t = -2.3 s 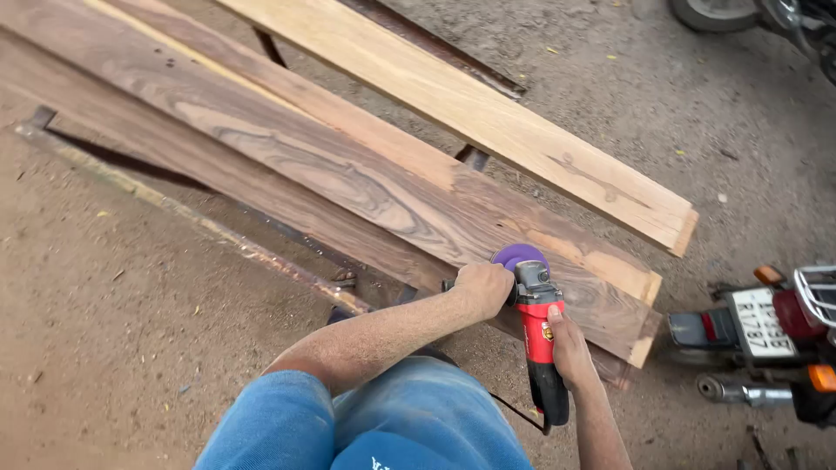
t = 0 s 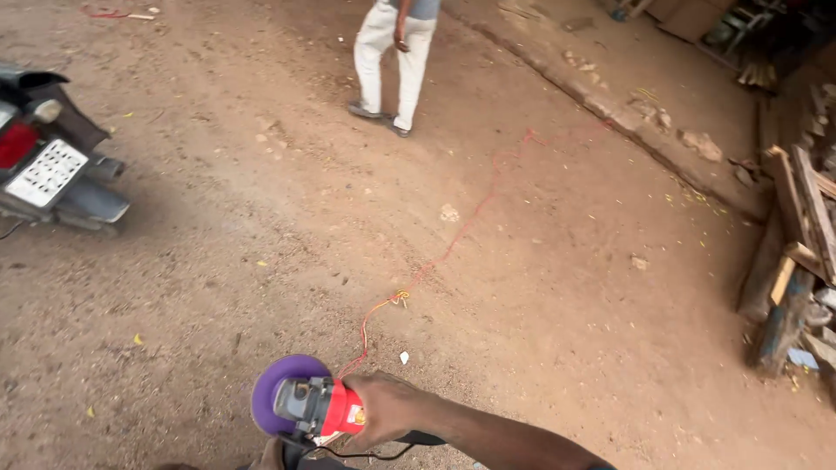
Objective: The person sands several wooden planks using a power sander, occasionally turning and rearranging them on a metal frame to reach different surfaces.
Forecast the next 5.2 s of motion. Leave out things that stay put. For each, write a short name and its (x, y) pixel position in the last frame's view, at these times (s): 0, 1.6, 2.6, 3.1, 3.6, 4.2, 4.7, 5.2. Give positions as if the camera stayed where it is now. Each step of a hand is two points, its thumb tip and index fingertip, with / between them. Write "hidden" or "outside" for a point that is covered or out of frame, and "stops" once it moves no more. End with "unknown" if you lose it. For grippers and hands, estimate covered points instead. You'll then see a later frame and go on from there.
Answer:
red angle sander with purple disc: (329, 407) outside outside outside outside outside outside outside
right hand: (362, 446)/(348, 401) outside/(382, 456) outside outside outside outside outside outside

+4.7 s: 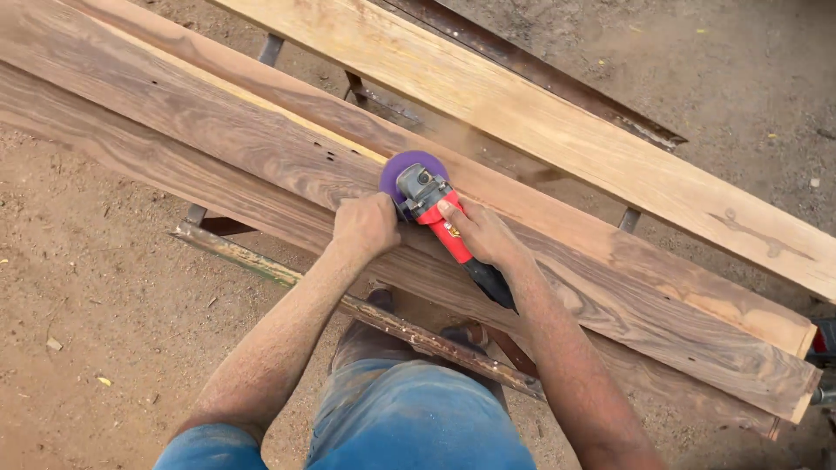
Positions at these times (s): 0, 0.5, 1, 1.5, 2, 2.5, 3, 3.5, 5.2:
red angle sander with purple disc: (439, 213) (389, 242) (596, 331) (290, 200) (273, 172) (366, 201) (95, 63) outside hidden
left hand: (389, 230)/(381, 216) (346, 258)/(334, 247) (557, 289)/(555, 286) (240, 196)/(235, 196) (223, 178)/(221, 172) (326, 172)/(330, 173) (51, 79)/(51, 69) outside (204, 283)/(235, 256)
right hand: (443, 205)/(444, 203) (393, 235)/(403, 232) (609, 318)/(576, 325) (289, 191)/(303, 197) (264, 166)/(298, 180) (375, 192)/(377, 213) (71, 39)/(126, 67) outside unknown

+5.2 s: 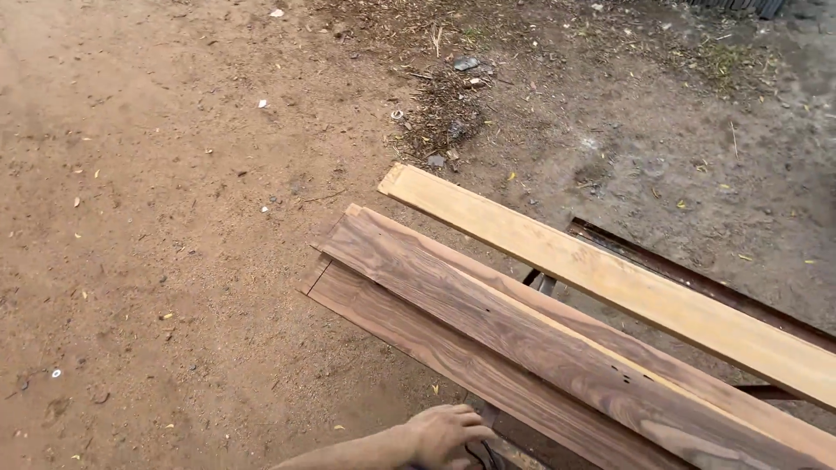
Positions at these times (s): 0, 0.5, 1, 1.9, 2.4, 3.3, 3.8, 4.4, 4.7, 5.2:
dark swirl-grained wooden plank: (647, 407) (647, 407) (582, 373) (566, 405) (545, 391) (549, 408) (474, 439) stops
left hand: (468, 465)/(492, 438) (406, 440)/(407, 431) (574, 425)/(616, 363) (583, 454)/(627, 390) (570, 437)/(580, 379) (603, 436)/(597, 433) outside outside outside outside

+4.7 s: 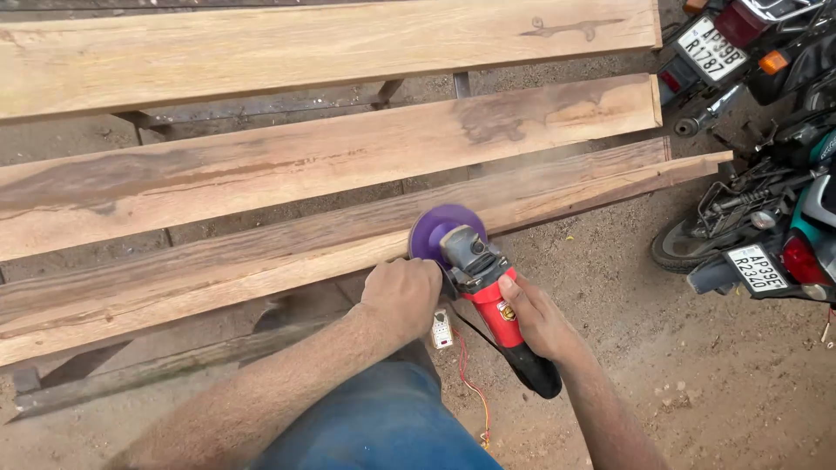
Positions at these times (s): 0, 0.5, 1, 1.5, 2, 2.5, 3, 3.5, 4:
red angle sander with purple disc: (486, 287) (635, 264) (381, 295) (534, 283) (658, 249) (758, 230) (777, 226) (646, 229) (584, 261)
left hand: (424, 303)/(422, 292) (585, 263)/(579, 261) (342, 331)/(314, 324) (475, 309)/(467, 297) (609, 264)/(601, 253) (720, 224)/(709, 216) (739, 225)/(735, 217) (594, 260)/(585, 247) (544, 297)/(525, 276)
right hand: (505, 280)/(485, 273) (654, 255)/(618, 279) (389, 289)/(387, 281) (554, 277)/(533, 274) (682, 244)/(653, 250) (778, 225)/(739, 240) (795, 224)/(752, 242) (672, 218)/(636, 224) (618, 249)/(596, 254)

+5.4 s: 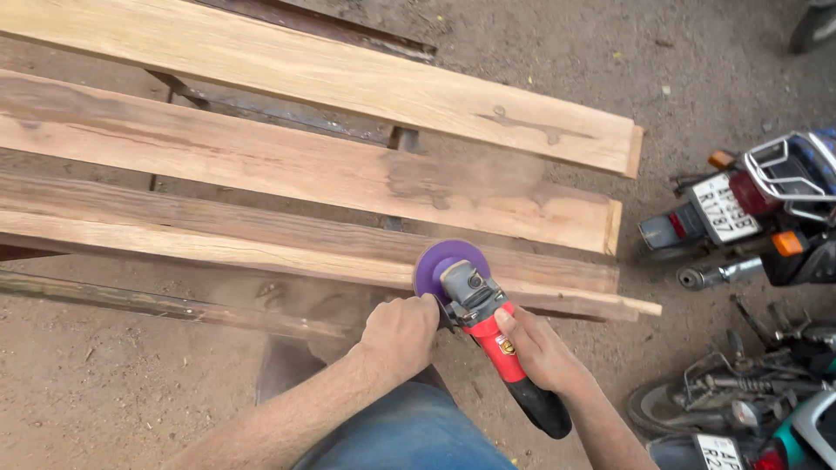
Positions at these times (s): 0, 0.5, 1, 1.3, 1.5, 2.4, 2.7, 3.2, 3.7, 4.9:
red angle sander with purple disc: (486, 322) (201, 264) (163, 304) (315, 308) (260, 277) outside outside (65, 255) (263, 296) outside
left hand: (423, 341)/(420, 321) (141, 305)/(138, 285) (117, 333)/(106, 310) (240, 299)/(247, 280) (193, 287)/(200, 269) outside outside outside/(3, 251) (198, 276)/(216, 266) outside
right hand: (504, 312)/(494, 320) (196, 251)/(243, 270) (147, 303)/(190, 290) (336, 302)/(338, 326) (272, 269)/(292, 289) outside outside (59, 250)/(103, 274) (301, 276)/(301, 293) outside

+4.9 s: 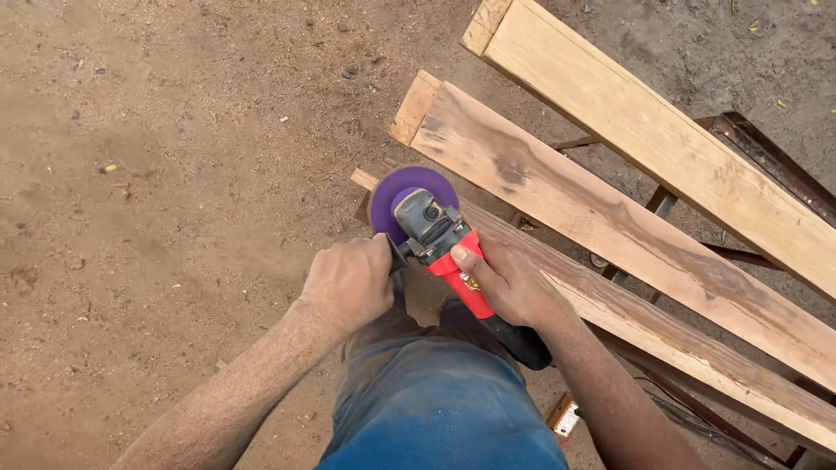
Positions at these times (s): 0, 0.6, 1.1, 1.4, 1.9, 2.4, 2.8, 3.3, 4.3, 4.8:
red angle sander with purple disc: (451, 252) (492, 296) (639, 377) (740, 456) (679, 346) (496, 286) (458, 280) (520, 311) (732, 450) outside
dark swirl-grained wooden plank: (679, 355) (679, 355) (679, 355) (679, 355) (679, 355) (679, 355) (710, 356) (662, 324) (639, 335) (650, 339)
left hand: (384, 273)/(375, 259) (422, 314)/(416, 300) (581, 378)/(579, 362) (687, 425)/(684, 411) (478, 287)/(462, 269) (332, 228)/(357, 180) (400, 194)/(419, 173) (373, 201)/(385, 189) (612, 357)/(613, 344) (687, 384)/(691, 360)
right hand: (459, 249)/(460, 239) (505, 297)/(499, 283) (657, 382)/(631, 370) (703, 464)/(719, 447) (664, 397)/(684, 331) (507, 328)/(526, 269) (478, 320)/(485, 266) (529, 350)/(549, 304) outside/(756, 450) outside

